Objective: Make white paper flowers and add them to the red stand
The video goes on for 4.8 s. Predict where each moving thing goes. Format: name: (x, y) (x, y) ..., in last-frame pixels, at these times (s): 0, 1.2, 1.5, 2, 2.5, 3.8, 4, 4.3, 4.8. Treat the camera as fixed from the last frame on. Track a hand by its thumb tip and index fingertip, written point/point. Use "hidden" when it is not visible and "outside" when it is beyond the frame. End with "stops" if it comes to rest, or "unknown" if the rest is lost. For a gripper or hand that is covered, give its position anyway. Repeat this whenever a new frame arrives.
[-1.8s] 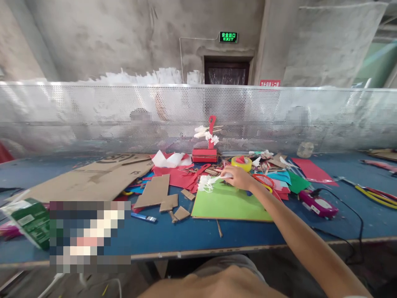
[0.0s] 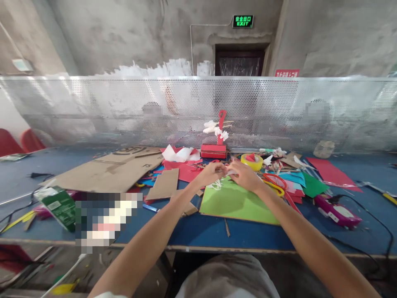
small white tissue paper piece: (227, 171) (229, 170) (231, 169) (231, 166) (223, 170) (226, 163) (225, 161) stops
left hand: (226, 173)/(226, 174) (227, 176)/(227, 175) (228, 175)/(228, 170) (231, 174)/(232, 170) (225, 164)/(223, 163) (220, 159)/(226, 158) (219, 158)/(223, 159) (222, 157)/(224, 159) (223, 158)/(223, 160)
right hand: (230, 175)/(225, 172) (231, 170)/(227, 170) (231, 167)/(230, 167) (232, 167)/(231, 163) (233, 162)/(233, 154) (227, 160)/(225, 154) (228, 158)/(226, 152) stops

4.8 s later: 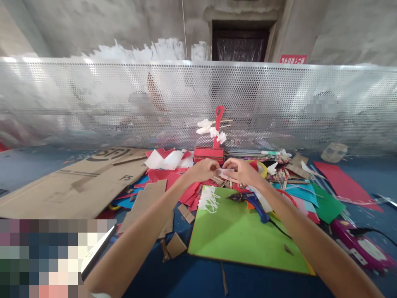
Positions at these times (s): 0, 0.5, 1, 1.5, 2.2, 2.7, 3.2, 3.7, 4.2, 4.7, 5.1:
right hand: (223, 173)/(223, 170) (222, 174)/(221, 173) (222, 174)/(220, 174) (223, 169)/(220, 169) (224, 168)/(222, 170) (224, 167)/(226, 173) (221, 174)/(220, 173) (220, 174)/(223, 180) (222, 173)/(221, 174) (222, 170)/(225, 178) (223, 172)/(223, 175)

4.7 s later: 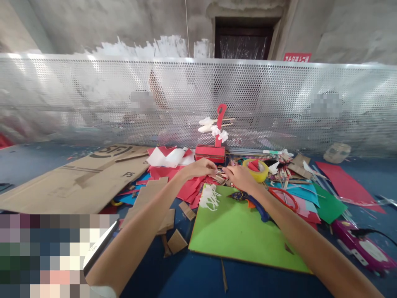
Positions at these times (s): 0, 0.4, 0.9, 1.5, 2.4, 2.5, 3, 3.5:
right hand: (223, 169)/(226, 177) (225, 170)/(224, 173) (224, 169)/(226, 176) (222, 171)/(225, 175) (219, 178)/(219, 178) (219, 178)/(220, 178) stops

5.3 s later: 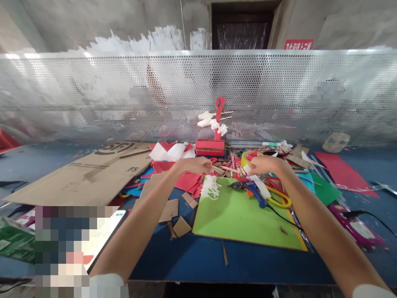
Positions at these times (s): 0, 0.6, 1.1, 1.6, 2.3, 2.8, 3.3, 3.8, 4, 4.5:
long white tissue paper strip: (259, 184) (258, 183) (231, 168) (226, 162) (226, 164) (223, 165) (225, 164) (227, 161) (231, 158) (231, 160)
left hand: (214, 172)/(210, 173) (212, 172)/(210, 173) (227, 168)/(229, 154) (221, 160)/(223, 157) (223, 165)/(225, 164) (221, 168)/(223, 168) (224, 168)/(224, 166) (226, 166)/(226, 164) (227, 165)/(226, 161) (229, 165)/(227, 160)
right hand: (249, 176)/(258, 172) (256, 176)/(252, 172) (230, 167)/(229, 166) (229, 162)/(228, 162) (223, 171)/(223, 164) (225, 163)/(223, 165) (229, 158)/(227, 159) (230, 156)/(228, 156) (231, 155)/(230, 152) (230, 155)/(230, 152)

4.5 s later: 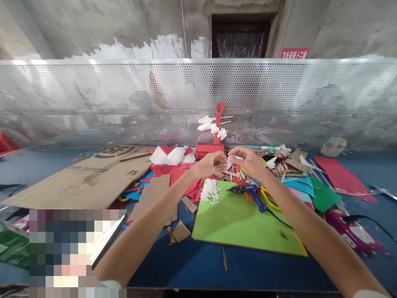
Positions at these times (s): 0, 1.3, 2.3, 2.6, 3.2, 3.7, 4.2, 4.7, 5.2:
long white tissue paper strip: (230, 163) (220, 163) (224, 167) stops
left hand: (228, 169)/(226, 164) (223, 160)/(221, 158) (218, 161)/(223, 160) (219, 160)/(222, 161) (219, 160)/(221, 161) (220, 159)/(222, 160) (220, 165)/(221, 166) (222, 169)/(219, 169) (222, 166)/(220, 167)
right hand: (229, 159)/(229, 156) (225, 165)/(222, 159) (224, 164)/(223, 165) (223, 166)/(222, 166) (225, 165)/(221, 167) (223, 164)/(222, 167) (223, 168)/(223, 170) (223, 172)/(220, 169) (223, 165)/(221, 165)

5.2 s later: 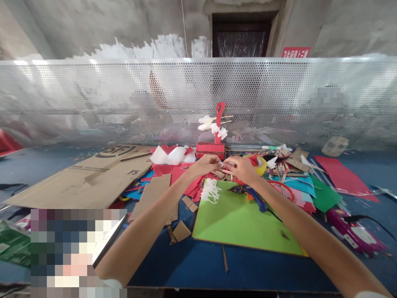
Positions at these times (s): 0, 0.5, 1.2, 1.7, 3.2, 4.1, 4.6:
right hand: (224, 165)/(222, 165) (225, 162)/(224, 164) (226, 161)/(226, 163) (228, 159)/(234, 170) (227, 162)/(225, 162) (229, 159)/(234, 171) (226, 163)/(224, 164)

